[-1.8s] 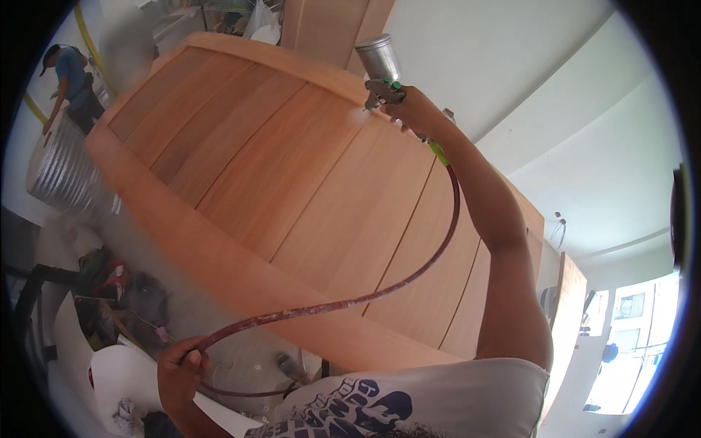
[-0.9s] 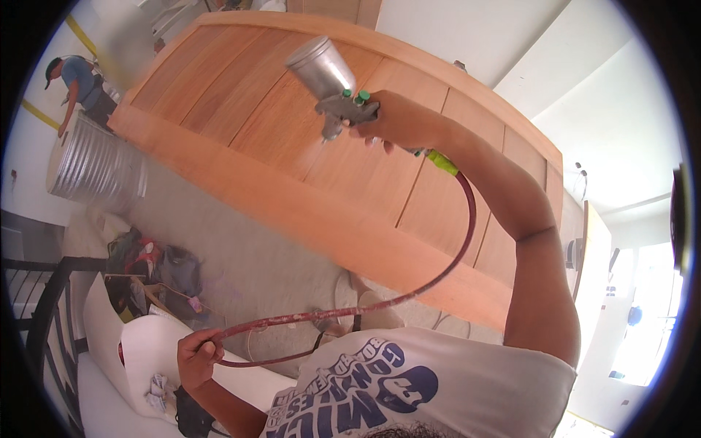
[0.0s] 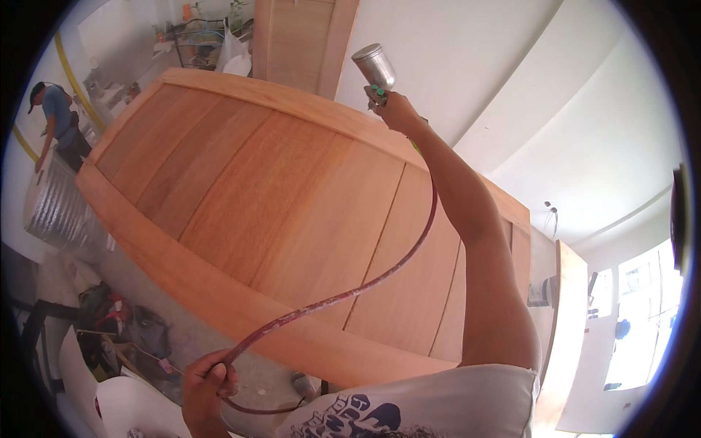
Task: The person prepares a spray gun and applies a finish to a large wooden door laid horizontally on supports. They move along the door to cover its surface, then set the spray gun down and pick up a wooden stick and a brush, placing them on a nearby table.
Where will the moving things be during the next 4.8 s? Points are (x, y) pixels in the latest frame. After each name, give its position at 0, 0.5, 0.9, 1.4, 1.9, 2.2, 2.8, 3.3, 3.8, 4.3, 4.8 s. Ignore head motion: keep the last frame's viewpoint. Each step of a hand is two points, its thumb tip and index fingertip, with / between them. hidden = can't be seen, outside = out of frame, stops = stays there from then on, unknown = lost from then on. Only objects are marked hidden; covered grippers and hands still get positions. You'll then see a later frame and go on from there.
silver spray gun with metal cup: (379, 88) (316, 207) (274, 338) (376, 147) (411, 93) (394, 144) (311, 369) (385, 179) (421, 99) (398, 204) (332, 374)
red air hose: (356, 291) (353, 412) outside (397, 359) (403, 301) (397, 369) outside (401, 379) (405, 297) (412, 400) outside
left hand: (221, 365)/(229, 352) (205, 427)/(214, 418) outside (267, 424)/(271, 408) (292, 397)/(293, 378) (257, 421)/(261, 407) outside (276, 436)/(277, 422) (303, 390)/(306, 374) outside/(269, 434) outside
right hand: (377, 108)/(381, 105) (329, 243)/(341, 237) (305, 367)/(311, 353) (380, 177)/(381, 169) (408, 116)/(409, 106) (398, 175)/(402, 171) (341, 393)/(344, 377) (393, 213)/(393, 202) (417, 121)/(418, 109) (406, 234)/(411, 229) (359, 398)/(358, 379)

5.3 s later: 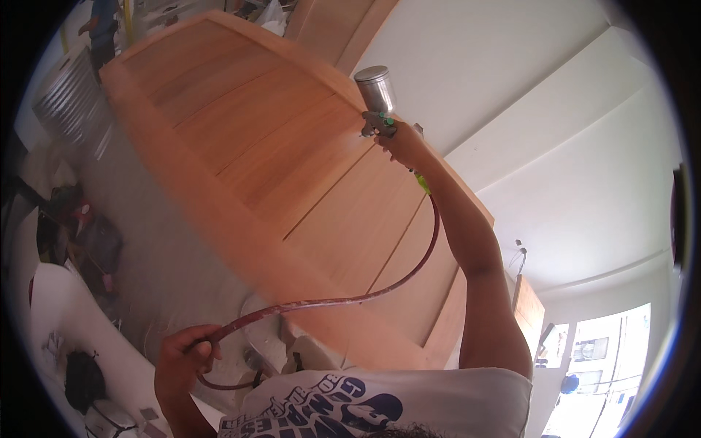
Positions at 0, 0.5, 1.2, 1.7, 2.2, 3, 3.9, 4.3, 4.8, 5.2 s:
silver spray gun with metal cup: (379, 115) (428, 93) (331, 196) (356, 177) (419, 101) (387, 181) (419, 146) (450, 106) (444, 146) (358, 259)
red air hose: (350, 300) (381, 225) (345, 388) (373, 364) (419, 265) (385, 383) (432, 358) (475, 304) (468, 355) (449, 384)
left hand: (207, 345)/(215, 328) (267, 290)/(274, 272) (218, 419)/(221, 408) (257, 421)/(259, 407) (341, 339)/(339, 320) outside/(254, 422) outside (441, 423)/(420, 405) outside outside
right hand: (376, 139)/(380, 136) (421, 110)/(425, 100) (339, 232)/(341, 225) (360, 209)/(361, 203) (416, 116)/(415, 109) (389, 212)/(388, 206) (414, 170)/(413, 165) (441, 123)/(443, 117) (435, 168)/(436, 165) (359, 282)/(350, 272)

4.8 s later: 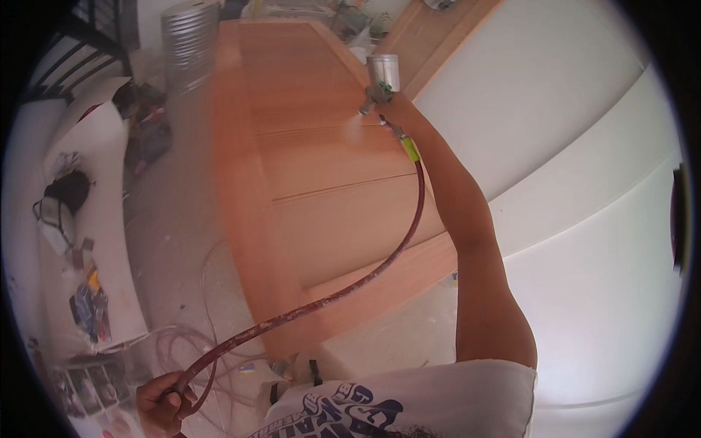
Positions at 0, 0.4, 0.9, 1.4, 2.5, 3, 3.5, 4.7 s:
silver spray gun with metal cup: (380, 91) (260, 94) (369, 98) (466, 123) (274, 116) (437, 125) (456, 138) (418, 146)
red air hose: (329, 299) (296, 343) (384, 325) (454, 284) (364, 350) (434, 303) (440, 304) (418, 328)
left hand: (171, 400)/(173, 372) outside outside (388, 388)/(381, 371) outside (356, 405)/(353, 389) (356, 402)/(352, 386) (335, 420)/(332, 406)
right hand: (370, 106)/(374, 108) (254, 112)/(256, 111) (360, 117)/(361, 112) (455, 137)/(456, 135) (267, 137)/(270, 137) (428, 140)/(429, 139) (447, 153)/(447, 150) (411, 163)/(410, 161)

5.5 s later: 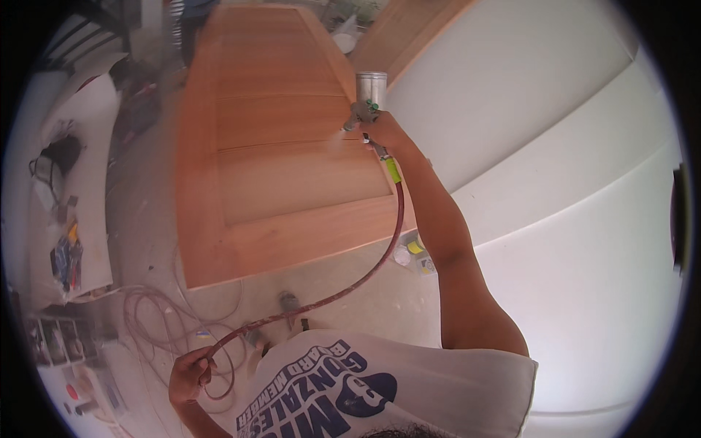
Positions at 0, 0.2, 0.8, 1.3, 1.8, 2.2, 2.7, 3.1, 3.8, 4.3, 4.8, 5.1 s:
silver spray gun with metal cup: (367, 107) (279, 99) (254, 104) (424, 125) (409, 132) (262, 116) (248, 125) (414, 138) (392, 142) (186, 147) (360, 137) (443, 155)
red air hose: (334, 297) (297, 310) (301, 317) (391, 291) (373, 307) (301, 334) (306, 341) (380, 313) (363, 331) (289, 349) (357, 338) (396, 320)
left hand: (205, 363)/(210, 350) (197, 390)/(200, 376) (202, 405)/(205, 392) (277, 363)/(280, 349) (260, 378)/(261, 365) (223, 424)/(223, 410) (226, 426)/(226, 413) (260, 380)/(263, 366) (239, 393)/(242, 379) (215, 433)/(214, 420) (235, 401)/(238, 387) (270, 373)/(274, 359)
right hand: (356, 125)/(357, 123) (269, 122)/(274, 119) (250, 132)/(253, 129) (414, 141)/(415, 140) (397, 149)/(398, 146) (250, 142)/(254, 139) (246, 155)/(248, 148) (403, 156)/(403, 152) (378, 161)/(380, 158) (186, 174)/(188, 170) (354, 161)/(353, 157) (431, 171)/(433, 169)

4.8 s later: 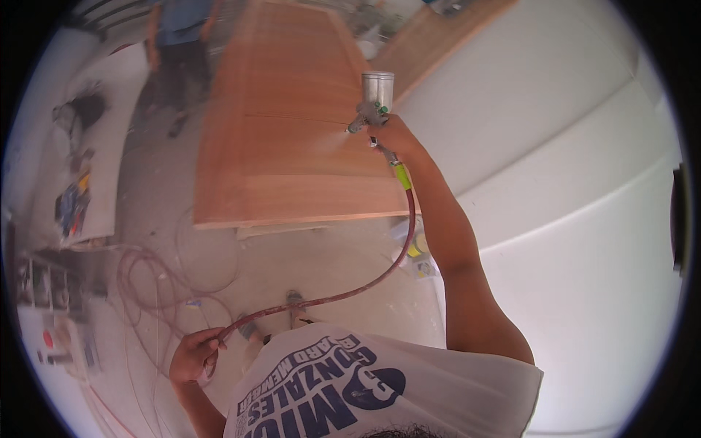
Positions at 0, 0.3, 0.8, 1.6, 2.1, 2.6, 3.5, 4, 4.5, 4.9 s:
silver spray gun with metal cup: (373, 109) (445, 142) (432, 148) (224, 109) (417, 136) (454, 161) (258, 127) (430, 156) (456, 171) (366, 143)
red air hose: (350, 293) (391, 284) (374, 295) (289, 311) (378, 301) (398, 302) (307, 325) (384, 312) (396, 310) (346, 330)
left hand: (216, 343)/(222, 331) (259, 316)/(265, 306) (238, 320)/(243, 310) (186, 379)/(189, 366) (253, 344)/(258, 331) (272, 334)/(276, 323) (208, 394)/(210, 381) (261, 349)/(266, 336) (271, 337)/(275, 326) (220, 375)/(225, 362)
right hand: (366, 128)/(366, 127) (433, 155)/(436, 155) (421, 160)/(423, 160) (224, 136)/(227, 134) (409, 153)/(409, 150) (441, 174)/(443, 172) (256, 154)/(258, 149) (423, 172)/(423, 170) (444, 183)/(445, 181) (354, 164)/(355, 162)

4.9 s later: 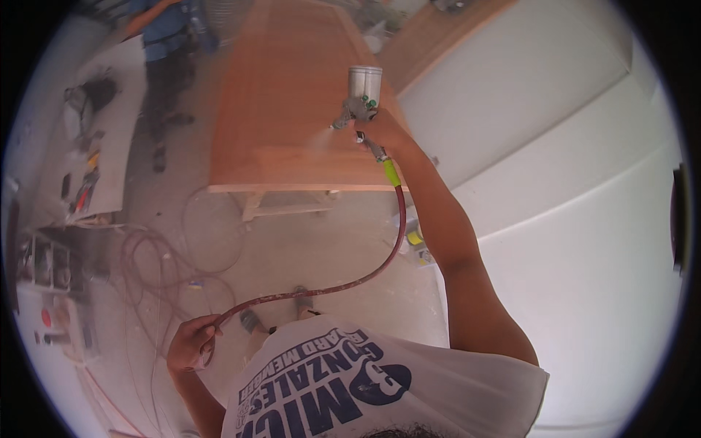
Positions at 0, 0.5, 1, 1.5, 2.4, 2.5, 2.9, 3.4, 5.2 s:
silver spray gun with metal cup: (360, 105) (266, 86) (434, 135) (481, 170) (354, 104) (384, 115) (483, 167) (519, 196) (503, 209)
red air hose: (342, 287) (322, 295) (399, 286) (432, 294) (388, 314) (403, 316) (444, 311) (471, 303) (441, 303)
left hand: (212, 330)/(218, 319) (209, 370)/(212, 356) (284, 323)/(286, 313) (325, 326)/(326, 315) (282, 408)/(279, 392) (292, 404)/(290, 388) (338, 352)/(336, 340) (381, 328)/(380, 317) (364, 305)/(362, 303)
right hand: (349, 124)/(351, 123) (260, 112)/(262, 110) (426, 150)/(425, 149) (470, 181)/(471, 178) (347, 128)/(343, 125) (377, 139)/(373, 136) (476, 183)/(474, 180) (508, 206)/(508, 203) (494, 220)/(493, 217)

